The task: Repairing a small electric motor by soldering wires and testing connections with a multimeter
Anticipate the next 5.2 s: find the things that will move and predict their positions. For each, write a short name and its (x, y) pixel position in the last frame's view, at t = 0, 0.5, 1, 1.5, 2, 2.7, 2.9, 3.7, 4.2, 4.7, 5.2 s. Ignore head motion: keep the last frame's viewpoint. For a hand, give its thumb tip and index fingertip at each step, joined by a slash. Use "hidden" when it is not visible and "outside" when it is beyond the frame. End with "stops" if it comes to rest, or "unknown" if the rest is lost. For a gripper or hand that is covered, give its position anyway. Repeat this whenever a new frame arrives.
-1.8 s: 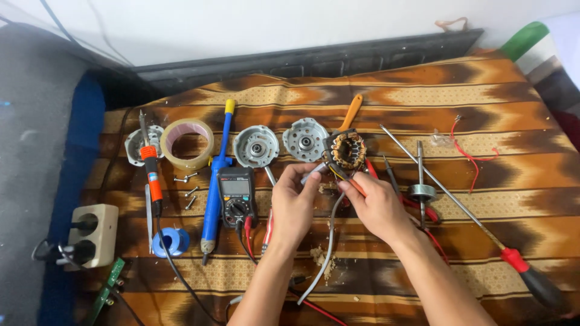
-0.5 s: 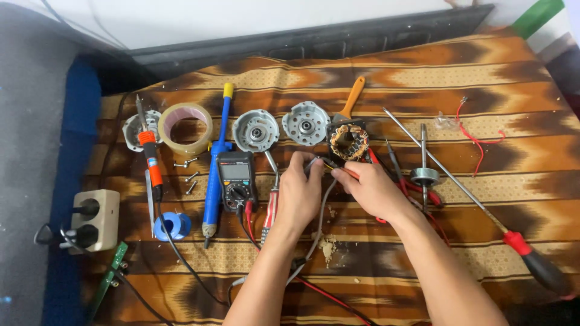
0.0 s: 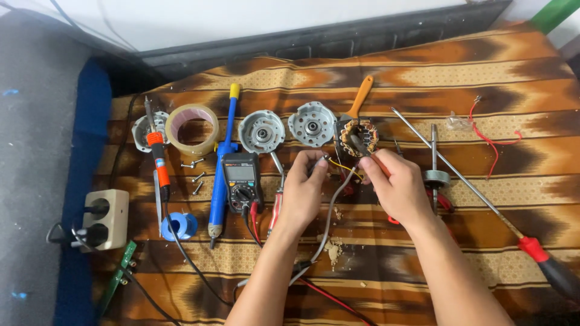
orange-handled cutting pliers: (373, 158) (401, 136) (413, 142) stops
gray cable: (325, 231) (325, 231) (325, 231) (321, 219) (320, 198) (276, 163) (281, 159) (282, 156) (278, 201) (298, 143) (296, 149)
maroon and gray cylindrical capacitor: (319, 161) (324, 163) (363, 166) (386, 202) (347, 207) stops
left hand: (320, 163)/(324, 157) (331, 168)/(334, 156) (348, 171)/(337, 152) (333, 162)/(340, 165) (321, 164)/(331, 156) (263, 171)/(269, 161) (250, 166)/(254, 156) (247, 169)/(250, 158) (327, 162)/(334, 151) (334, 152)/(333, 164) (333, 157)/(336, 158)
right hand: (366, 159)/(367, 174) (395, 145)/(406, 131) (382, 154)/(378, 155) (382, 160)/(377, 178) (346, 172)/(341, 167) (348, 174)/(344, 151) (355, 171)/(349, 162) (357, 168)/(356, 157) (360, 165)/(356, 160) (353, 163)/(353, 161) (351, 163)/(353, 163)

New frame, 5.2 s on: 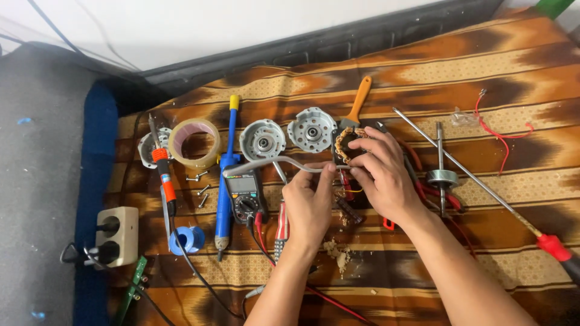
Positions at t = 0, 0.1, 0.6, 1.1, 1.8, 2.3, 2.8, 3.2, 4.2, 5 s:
orange-handled cutting pliers: (407, 149) (407, 149) (407, 149) (407, 149) (407, 149) (407, 149) (391, 135) (362, 167) (342, 183) (332, 184)
gray cable: (285, 160) (289, 167) (296, 200) (357, 178) (352, 166) (333, 156) (333, 156) (322, 155) (334, 156) (329, 156)
left hand: (329, 164)/(333, 164) (329, 165)/(334, 166) (301, 200)/(323, 189) (353, 184)/(341, 196) (344, 174)/(348, 173) (326, 167)/(331, 165) (327, 167)/(327, 158) (320, 167)/(323, 159) (327, 167)/(326, 155) (321, 167)/(322, 158)
right hand: (350, 167)/(352, 168) (349, 167)/(351, 166) (347, 178)/(349, 177) (358, 182)/(352, 172) (364, 177)/(366, 153) (384, 180)/(386, 164) (387, 150)/(397, 147) (361, 165)/(365, 171) (348, 186)/(353, 178) (350, 190)/(348, 180)

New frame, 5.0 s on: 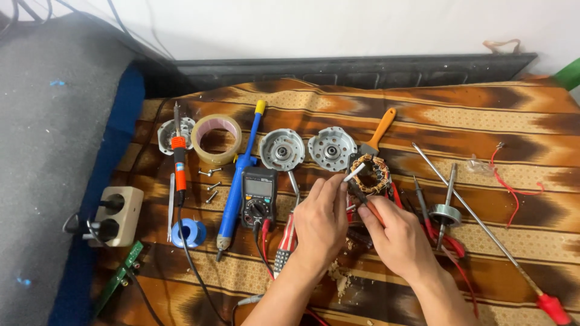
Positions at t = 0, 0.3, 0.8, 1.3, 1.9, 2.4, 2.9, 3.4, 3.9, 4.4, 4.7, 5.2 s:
orange-handled cutting pliers: (365, 201) (367, 202) (370, 201) (369, 201) (369, 202) (406, 192) (389, 180) (376, 198) (371, 200) (370, 199) (374, 199) (406, 176)
gray cable: (352, 175) (355, 174) (356, 175) (355, 175) (354, 175) (374, 195) (382, 203) (344, 171) (349, 173) (348, 172) (352, 176) (381, 198)
left hand: (342, 184)/(344, 176) (345, 184)/(346, 173) (349, 186)/(350, 174) (346, 186)/(347, 178) (344, 186)/(347, 181) (363, 201)/(368, 200) (378, 210)/(387, 210) (335, 182)/(344, 177) (341, 184)/(348, 177) (344, 185)/(348, 177) (349, 188)/(352, 184) (368, 209)/(376, 210)
right hand: (363, 213)/(361, 203) (362, 211)/(363, 202) (367, 209)/(371, 208) (365, 210)/(367, 210) (366, 209)/(370, 210) (397, 193)/(390, 199) (381, 187)/(372, 192) (364, 205)/(364, 205) (361, 208)/(364, 209) (359, 207)/(364, 210) (366, 207)/(373, 216) (403, 186)/(406, 203)

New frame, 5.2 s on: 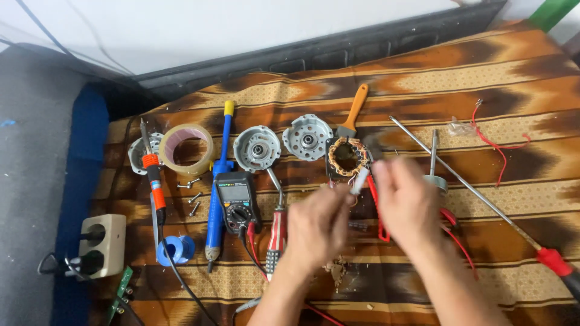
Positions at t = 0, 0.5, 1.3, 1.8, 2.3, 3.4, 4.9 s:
orange-handled cutting pliers: (376, 158) (368, 166) (366, 162) (356, 180) (343, 187) (340, 188) (347, 185)
gray cable: (358, 184) (350, 182) (351, 181) (318, 162) (319, 163) (315, 165) (323, 163)
left hand: (346, 198)/(355, 196) (338, 189)/(350, 200) (342, 189)/(348, 180) (314, 175)/(319, 167) (315, 178)/(319, 163) (311, 177)/(319, 170) (323, 180)/(326, 176)
right hand: (380, 167)/(386, 182) (360, 175)/(359, 170) (358, 168)/(350, 172) (354, 188)/(347, 184) (343, 198)/(342, 184) (340, 200)/(345, 203) (354, 195)/(356, 193)

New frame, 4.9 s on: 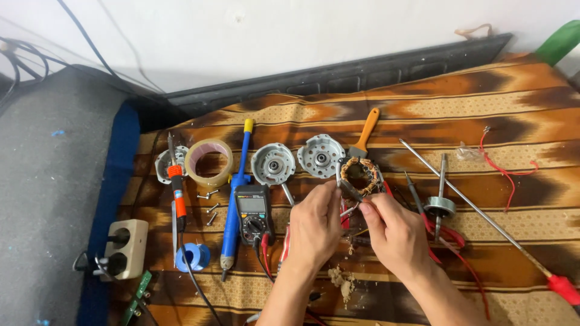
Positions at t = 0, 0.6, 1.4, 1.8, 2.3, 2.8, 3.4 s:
orange-handled cutting pliers: (360, 198) (371, 182) (382, 190) (362, 199) (357, 201) stops
gray cable: (338, 177) (360, 201) (336, 181) stops
left hand: (337, 192)/(340, 189) (355, 206)/(363, 220) (334, 194)/(340, 188) (332, 190)/(334, 181) (335, 191)/(336, 181) (336, 192)/(337, 182) (331, 192)/(332, 190)
right hand: (366, 208)/(368, 207) (373, 193)/(366, 184) (373, 193)/(366, 194) (357, 204)/(355, 205) (355, 209)/(357, 211) (351, 210)/(357, 211) (355, 210)/(358, 206)

